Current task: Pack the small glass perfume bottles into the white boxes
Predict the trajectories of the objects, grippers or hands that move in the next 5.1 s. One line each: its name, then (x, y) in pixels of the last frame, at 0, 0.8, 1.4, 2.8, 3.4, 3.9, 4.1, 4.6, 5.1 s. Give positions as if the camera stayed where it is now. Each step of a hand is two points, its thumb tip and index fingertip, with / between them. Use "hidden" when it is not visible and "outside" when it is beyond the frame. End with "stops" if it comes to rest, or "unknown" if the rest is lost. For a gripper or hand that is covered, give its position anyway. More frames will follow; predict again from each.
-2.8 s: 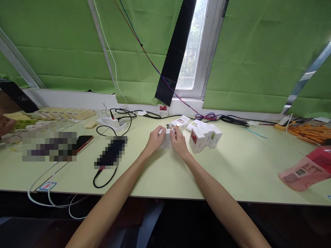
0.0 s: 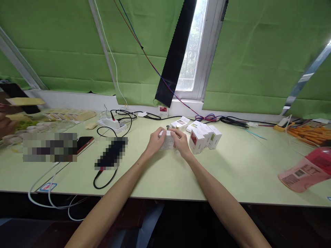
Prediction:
left hand: (166, 130)/(166, 135) (169, 134)/(168, 132) (166, 130)/(159, 130) (164, 129)/(163, 127) (164, 128)/(162, 128) (163, 128)/(161, 129) (162, 126)/(159, 129) (164, 128)/(162, 130) (162, 132)/(166, 132)
right hand: (171, 132)/(167, 130) (169, 132)/(169, 132) (172, 131)/(173, 131) stops

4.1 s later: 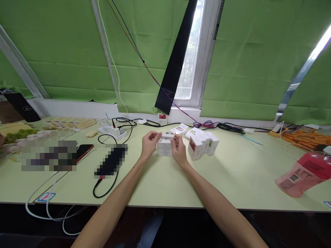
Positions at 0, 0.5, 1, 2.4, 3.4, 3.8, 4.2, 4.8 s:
left hand: (162, 133)/(160, 136) (164, 135)/(163, 137) (162, 139)/(166, 139) (161, 137)/(165, 140) (165, 139)/(166, 138) (166, 138)/(165, 132) (165, 138)/(165, 130) (168, 137)/(169, 138)

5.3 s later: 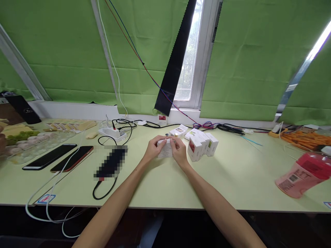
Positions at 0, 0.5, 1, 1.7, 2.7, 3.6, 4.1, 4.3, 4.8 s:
white perfume box with dark picture: (165, 148) (165, 148) (165, 148) (165, 148) (169, 151) (188, 150) stops
left hand: (167, 140)/(169, 139) (167, 140)/(169, 139) (167, 139)/(169, 140) (165, 139)/(167, 139) (173, 147)/(168, 137) (186, 158)/(180, 142) (183, 154)/(182, 145) (179, 150)/(180, 146) (174, 146)/(175, 150)

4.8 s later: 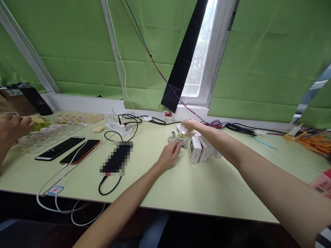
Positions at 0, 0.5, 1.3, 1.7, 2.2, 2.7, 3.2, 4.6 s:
white perfume box with amber picture: (182, 129) (174, 119) (163, 135) (162, 138) (164, 140) (163, 142) (163, 145) (162, 146)
glass perfume bottle with gold top: (183, 141) (183, 141) (183, 141) (183, 141) (183, 141) (183, 141) (183, 141) (177, 151)
left hand: (181, 145)/(181, 149) (174, 140)/(166, 132) (173, 139)/(156, 122) (171, 138)/(158, 122) (170, 139)/(164, 124) (169, 139)/(160, 131) (171, 140)/(162, 134) (170, 141)/(162, 135)
right hand: (191, 134)/(182, 126) (181, 122)/(176, 109) (171, 134)/(158, 127) (173, 130)/(168, 125) (176, 133)/(171, 128) (175, 133)/(171, 134) (180, 137)/(177, 131) (177, 146)/(177, 141)

